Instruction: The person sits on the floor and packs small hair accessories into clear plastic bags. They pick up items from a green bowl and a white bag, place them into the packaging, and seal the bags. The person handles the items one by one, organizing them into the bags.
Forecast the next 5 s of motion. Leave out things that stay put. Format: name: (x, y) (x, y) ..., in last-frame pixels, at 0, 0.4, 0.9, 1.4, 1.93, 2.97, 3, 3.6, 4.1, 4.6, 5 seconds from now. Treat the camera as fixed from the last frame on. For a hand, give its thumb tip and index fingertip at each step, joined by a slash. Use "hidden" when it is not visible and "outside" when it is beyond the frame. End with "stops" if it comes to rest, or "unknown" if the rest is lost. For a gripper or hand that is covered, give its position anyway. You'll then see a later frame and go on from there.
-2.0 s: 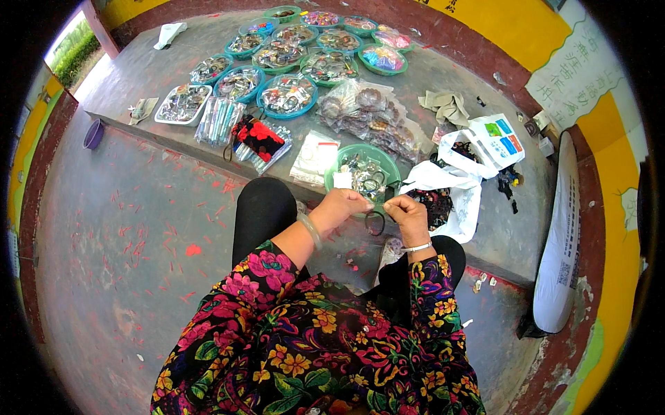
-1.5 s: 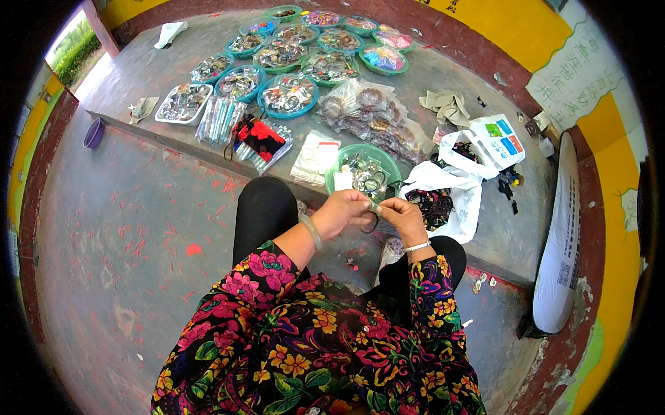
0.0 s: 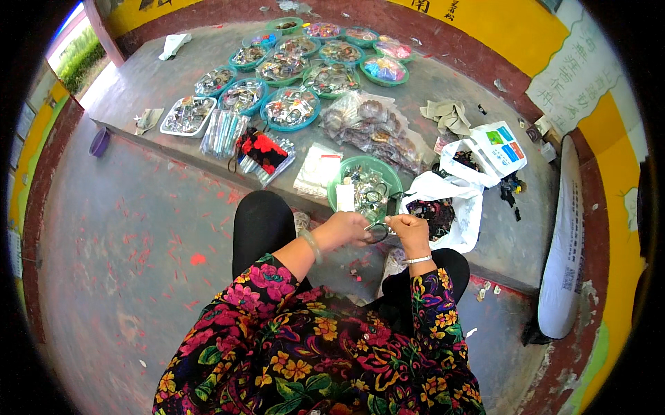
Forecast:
black hair tie in clear bag: (376, 231) (351, 214) hidden hidden hidden hidden hidden hidden hidden hidden hidden
stack of clear bags with white headers: (345, 198) (345, 198) (345, 198) (345, 198) (351, 198) (349, 175) (349, 181) (368, 227) (366, 227) stops
left hand: (369, 232)/(371, 232) (348, 217)/(347, 217) (358, 195)/(356, 194) (341, 203)/(333, 199) (351, 204)/(336, 187) (346, 168)/(351, 160) (348, 173)/(353, 165) (377, 228)/(380, 219) (375, 222)/(378, 214) (379, 232)/(384, 220) (377, 235)/(382, 223)
right hand: (389, 218)/(389, 224) (407, 207)/(401, 213) (404, 207)/(398, 213) (398, 209)/(394, 215) (395, 212)/(391, 218) (404, 202)/(399, 209) (402, 202)/(397, 210) (382, 211)/(384, 217) (380, 217)/(385, 217) (382, 215)/(380, 214) (378, 226)/(379, 225)

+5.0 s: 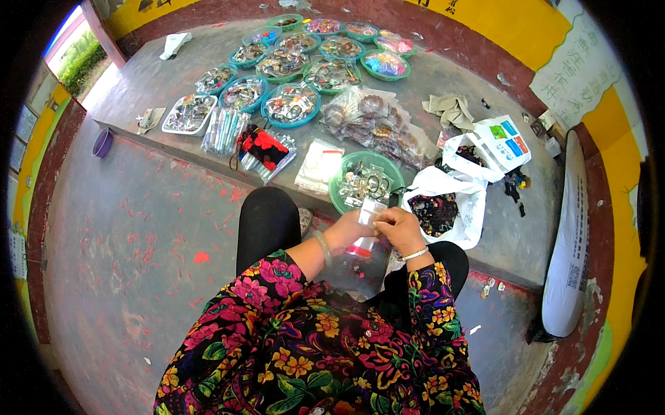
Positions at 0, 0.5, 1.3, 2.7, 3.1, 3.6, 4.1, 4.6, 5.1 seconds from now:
stack of clear bags with white headers: (366, 228) (363, 237) (362, 227) (363, 229) (364, 227) (348, 217) (352, 202) (351, 191) (351, 191)
single clear bag with red strip: hidden hidden hidden hidden hidden (395, 196) (393, 192) (390, 183) (375, 201)
left hand: (378, 231)/(383, 219) (376, 242)/(379, 236) (363, 226)/(372, 219) (367, 211)/(377, 225) (367, 211)/(375, 225) (348, 212)/(353, 211) (348, 203)/(348, 199) (377, 189)/(381, 189) (373, 208)/(373, 212)
right hand: (379, 222)/(379, 221) (375, 230)/(379, 230) (370, 232)/(369, 226) (381, 218)/(383, 219) (395, 209)/(396, 213) (414, 198)/(412, 196) (415, 200)/(412, 200) (407, 204)/(409, 205) (386, 209)/(382, 202)

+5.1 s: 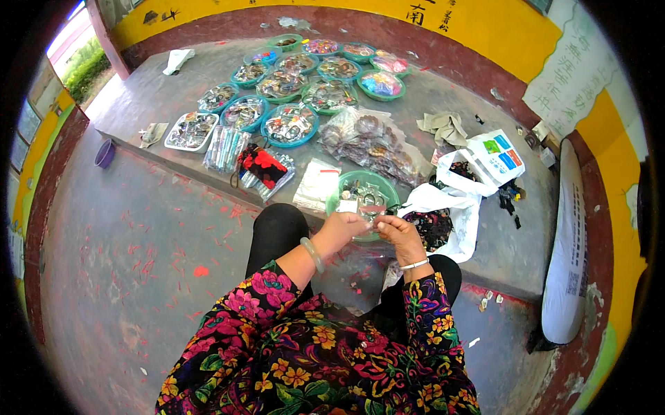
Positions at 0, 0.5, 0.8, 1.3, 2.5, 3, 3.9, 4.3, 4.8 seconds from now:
single clear bag with red strip: (370, 218) (372, 227) (374, 227) (374, 229) (372, 242) (376, 240) (380, 226) (379, 228) (380, 232)
right hand: (380, 225)/(377, 219) (379, 233)/(378, 230) (379, 232)/(379, 232) (378, 234)/(381, 236) (381, 246)/(380, 241) (384, 236)/(381, 237) (390, 229)/(386, 234) (390, 226)/(385, 233) (393, 220)/(383, 229)

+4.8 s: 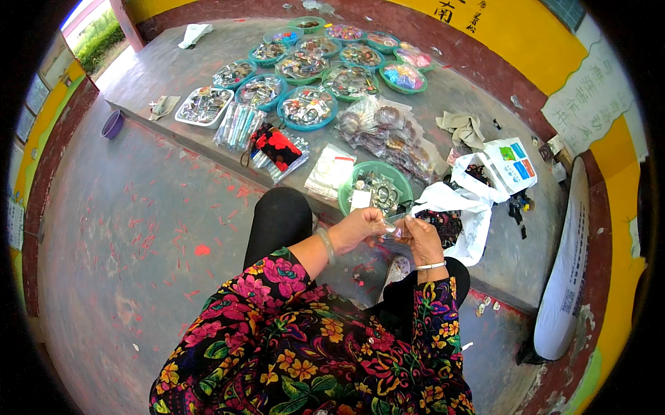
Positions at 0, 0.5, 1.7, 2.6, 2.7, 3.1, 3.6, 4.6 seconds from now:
single clear bag with red strip: (395, 227) (393, 229) (377, 225) (383, 242) (384, 235) (384, 235) (383, 228) (376, 222)
left hand: (388, 227)/(380, 228) (387, 221)/(383, 223) (375, 225)/(373, 219) (380, 235)/(381, 228) (383, 233)/(385, 222) (379, 237)/(385, 232) (382, 226)/(385, 227) (375, 223)/(381, 225)
right hand: (409, 217)/(398, 224) (405, 220)/(398, 228) (393, 235)/(387, 219) (378, 252)/(383, 253) (384, 243)/(387, 248) (389, 234)/(387, 240) (386, 234)/(390, 237) (451, 221)/(450, 221)

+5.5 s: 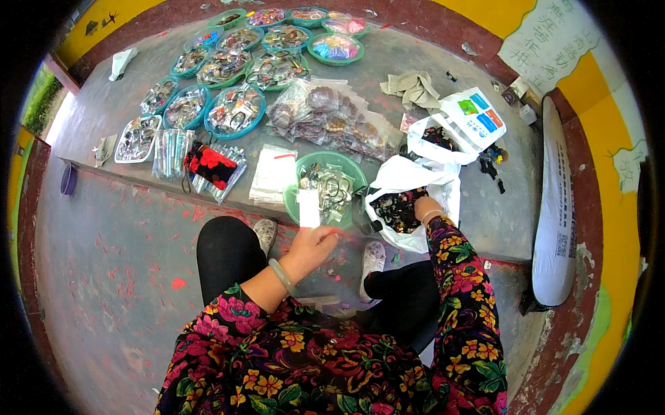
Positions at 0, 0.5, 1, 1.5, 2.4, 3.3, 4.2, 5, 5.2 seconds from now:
single clear bag with red strip: (335, 238) (332, 234) (333, 233) (339, 226) (284, 217) (266, 223) (278, 221) (300, 227) (305, 229)
dark brown knotted hair tie: hidden (418, 194) (416, 183) (398, 186) (321, 204) (295, 198) (305, 198) (312, 213) (310, 224)
left hand: (335, 237)/(340, 237) (334, 235)/(340, 235) (333, 234)/(340, 232) (339, 224)/(349, 224) (284, 209)/(302, 204) (250, 211)/(261, 205) (271, 212)/(287, 206) (297, 219)/(308, 217) (300, 221)/(311, 217)
right hand: (417, 212)/(420, 209) (429, 190)/(426, 188) (432, 175)/(430, 175) (415, 179)/(412, 179) (347, 204)/(337, 200) (295, 221)/(281, 196) (324, 186)/(315, 181) (323, 201)/(318, 198) (318, 210)/(317, 207)

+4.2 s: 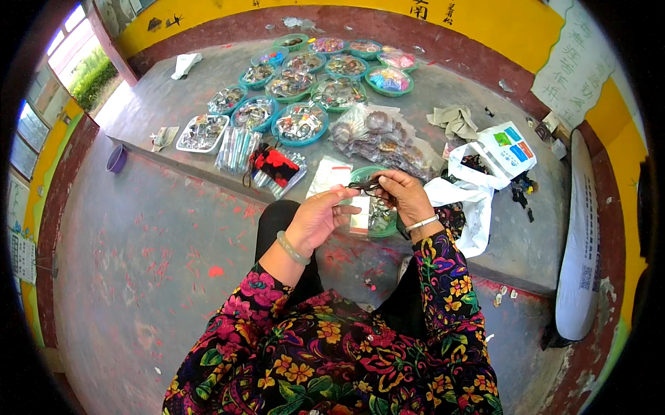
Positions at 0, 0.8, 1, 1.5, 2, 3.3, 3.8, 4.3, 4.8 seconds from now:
single clear bag with red strip: (343, 201) (355, 218) (359, 221) (362, 223) (364, 224) (364, 224) (365, 224) (366, 225) (366, 237)
dark brown knotted hair tie: (367, 187) (370, 202) (366, 213) (364, 221) (366, 225) (366, 226) (367, 224) (368, 225) (368, 239)
left hand: (340, 191)/(352, 191) (354, 210)/(363, 211) (356, 212)/(365, 212) (359, 216)/(366, 219) (361, 215)/(369, 221) (361, 213)/(369, 222) (361, 211)/(370, 217) (363, 213)/(370, 220) (369, 220)/(377, 228)
right hand: (383, 179)/(375, 176) (380, 193)/(376, 191) (375, 201)/(373, 199) (372, 212)/(373, 210) (372, 217)/(369, 212) (375, 218)/(371, 213) (379, 221)/(374, 211) (379, 224)/(374, 216) (379, 239)/(378, 234)

